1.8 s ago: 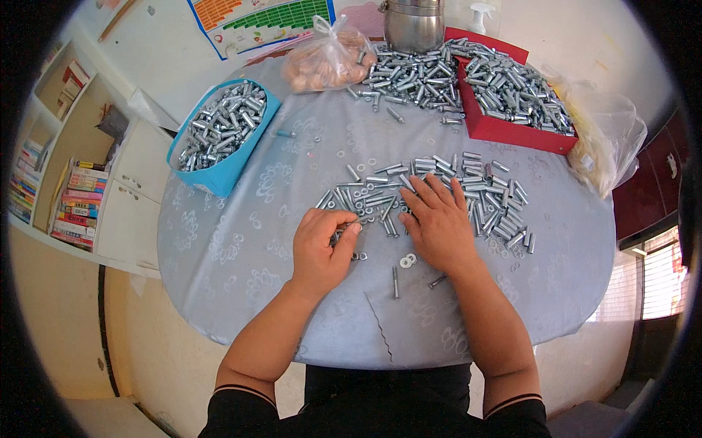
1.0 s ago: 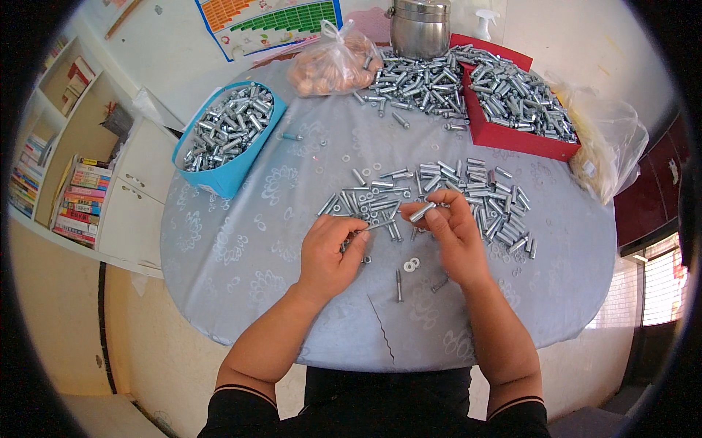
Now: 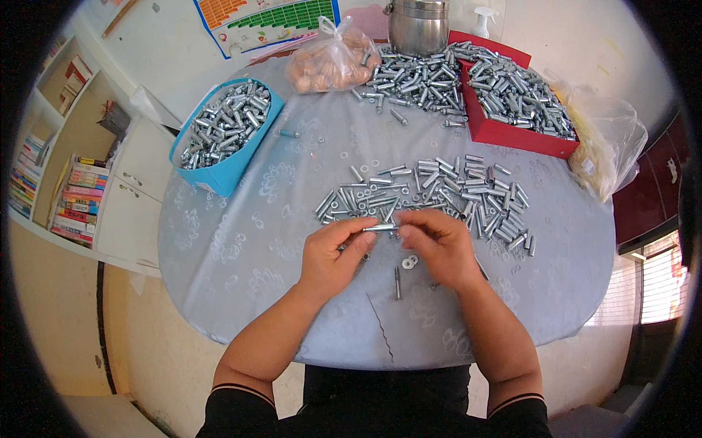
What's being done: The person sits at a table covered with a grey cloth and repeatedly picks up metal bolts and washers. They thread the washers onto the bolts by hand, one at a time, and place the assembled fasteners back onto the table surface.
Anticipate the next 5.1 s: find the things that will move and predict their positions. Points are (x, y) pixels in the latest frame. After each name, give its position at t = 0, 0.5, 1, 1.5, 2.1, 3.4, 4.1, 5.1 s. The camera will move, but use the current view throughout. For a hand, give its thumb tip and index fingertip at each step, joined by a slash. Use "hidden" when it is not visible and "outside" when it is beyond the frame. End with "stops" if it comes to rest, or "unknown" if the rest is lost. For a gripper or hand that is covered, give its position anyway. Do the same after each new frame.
silver metal anchor sleeve: (380, 228) (371, 221) (373, 225) (383, 235) (383, 232) (347, 203) (354, 207) (375, 223)
steel bolt: (375, 229) (374, 221) (376, 225) (384, 235) (385, 232) (348, 203) (355, 207) (377, 223)
flat metal washer: hidden (409, 263) (417, 228) (407, 233) (400, 233) hidden hidden hidden
left hand: (366, 238)/(368, 220) (361, 232)/(364, 217) (363, 235)/(366, 220) (374, 242)/(379, 228) (372, 242)/(377, 229) (339, 213)/(341, 201) (347, 217)/(348, 205) (364, 232)/(367, 219)
right hand: (407, 230)/(404, 219) (415, 268)/(412, 261) (423, 229)/(422, 231) (415, 228)/(411, 233) (405, 240)/(399, 230) (397, 235)/(394, 221) (403, 230)/(402, 223) (400, 225)/(401, 220)

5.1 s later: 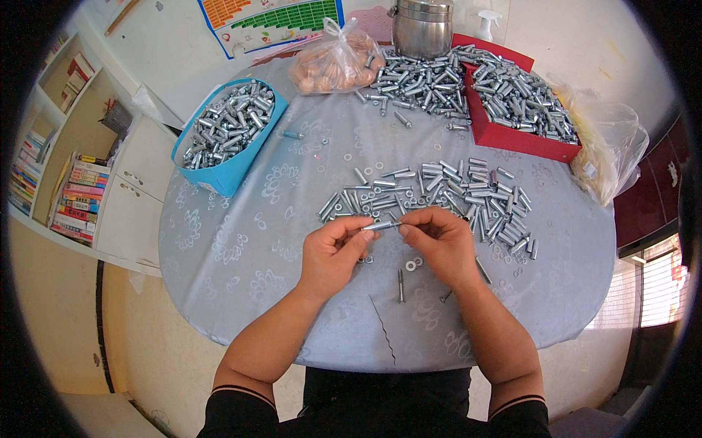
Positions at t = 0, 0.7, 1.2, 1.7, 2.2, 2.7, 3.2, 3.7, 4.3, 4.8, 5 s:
small steel hex nut: hidden hidden hidden (411, 207) (402, 222) (407, 231) stops
right hand: (404, 228)/(404, 223) (421, 221)/(422, 210) (424, 220)/(420, 212) (416, 215)/(416, 209) (405, 227)/(404, 214) (407, 228)/(408, 235) (406, 235)/(406, 231) (406, 228)/(407, 230) (405, 234)/(405, 229) stops

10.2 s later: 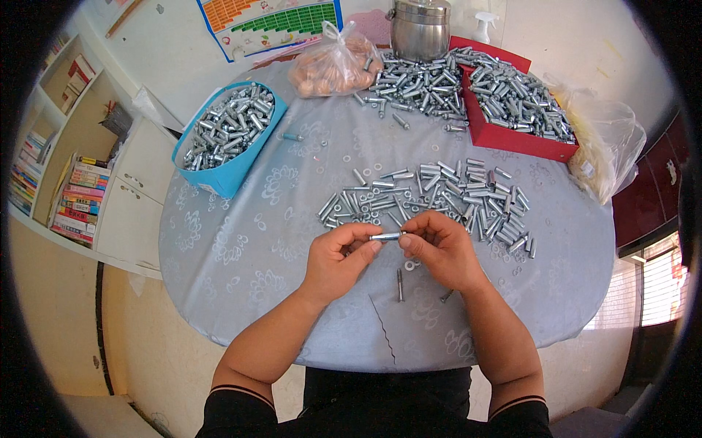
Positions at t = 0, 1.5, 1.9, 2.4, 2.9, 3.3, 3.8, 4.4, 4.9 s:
silver metal anchor sleeve: (384, 237) (417, 124) stops
steel bolt: (385, 237) (418, 124) stops
silver metal anchor sleeve: hidden (333, 264) (333, 264) (333, 264) (336, 257) (378, 248) (408, 239) (413, 224) (396, 235)
steel bolt: hidden hidden hidden hidden hidden hidden (370, 204) (388, 224) (381, 236)
left hand: (375, 246)/(378, 231) (337, 221)/(329, 218) (350, 241)/(335, 239) (334, 218)/(333, 219) (331, 269)/(324, 261) (375, 261)/(368, 249) (369, 219)/(374, 198) (370, 231)/(377, 220) (382, 242)/(390, 220)
right hand: (403, 240)/(405, 236) (476, 189)/(463, 193) (470, 192)/(458, 197) (462, 194)/(451, 199) (446, 196)/(439, 201) (447, 187)/(442, 194) (423, 243)/(424, 232) (426, 235)/(430, 223) (415, 240)/(416, 229)

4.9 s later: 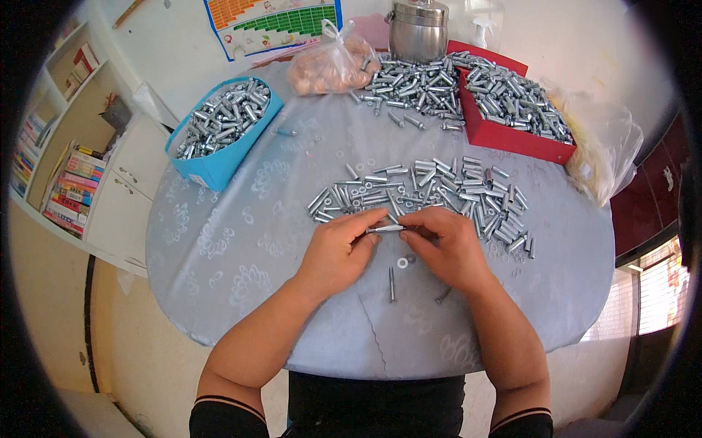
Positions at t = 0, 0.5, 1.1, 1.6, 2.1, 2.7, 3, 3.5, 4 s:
silver metal anchor sleeve: (389, 229) (386, 225) (380, 221) (384, 220) (388, 222) (350, 192) (351, 190) (356, 190) (381, 209)
steel bolt: (373, 230) (383, 226) (383, 221) (386, 220) (391, 222) (352, 191) (353, 190) (358, 190) (384, 209)
flat metal washer: (403, 263) (403, 263) (402, 264) (402, 221) (402, 221) hidden hidden hidden hidden
left hand: (374, 237)/(383, 214) (378, 234)/(382, 221) (369, 227)/(374, 215) (371, 227)/(376, 214) (372, 226)/(378, 215) (340, 201)/(344, 188) (342, 199)/(344, 189) (346, 200)/(349, 188) (367, 216)/(371, 204)
right hand: (409, 236)/(410, 223) (408, 232)/(409, 222) (409, 264)/(405, 256) (410, 228)/(413, 222) (412, 224)/(412, 212) (419, 220)/(419, 210) (397, 228)/(393, 217) (380, 211)/(381, 207) (406, 210)/(407, 207)

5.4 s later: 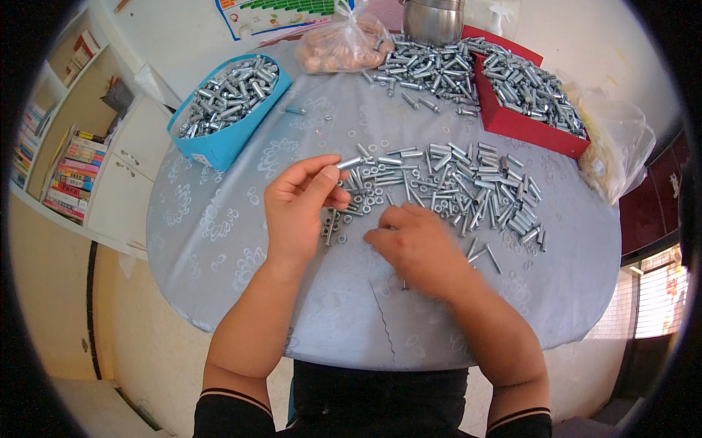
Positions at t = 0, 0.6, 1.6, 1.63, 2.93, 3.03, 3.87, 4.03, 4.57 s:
silver metal anchor sleeve: (350, 163) (392, 196) (400, 206) stops
steel bolt: (352, 163) (395, 196) (401, 206) stops
left hand: (330, 170)/(336, 159) (375, 199)/(381, 188) (383, 208)/(390, 197) (383, 209)/(391, 198) (382, 205)/(389, 199) (385, 208)/(391, 202) (384, 208)/(392, 198) (387, 214)/(394, 202) (384, 208)/(390, 204)
right hand: (385, 247)/(379, 237) (432, 212)/(430, 197) (423, 210)/(420, 205) (423, 210)/(421, 206) (424, 206)/(419, 202) (423, 205)/(419, 210) (421, 209)/(421, 207) (422, 208)/(422, 210) (424, 205)/(424, 212)

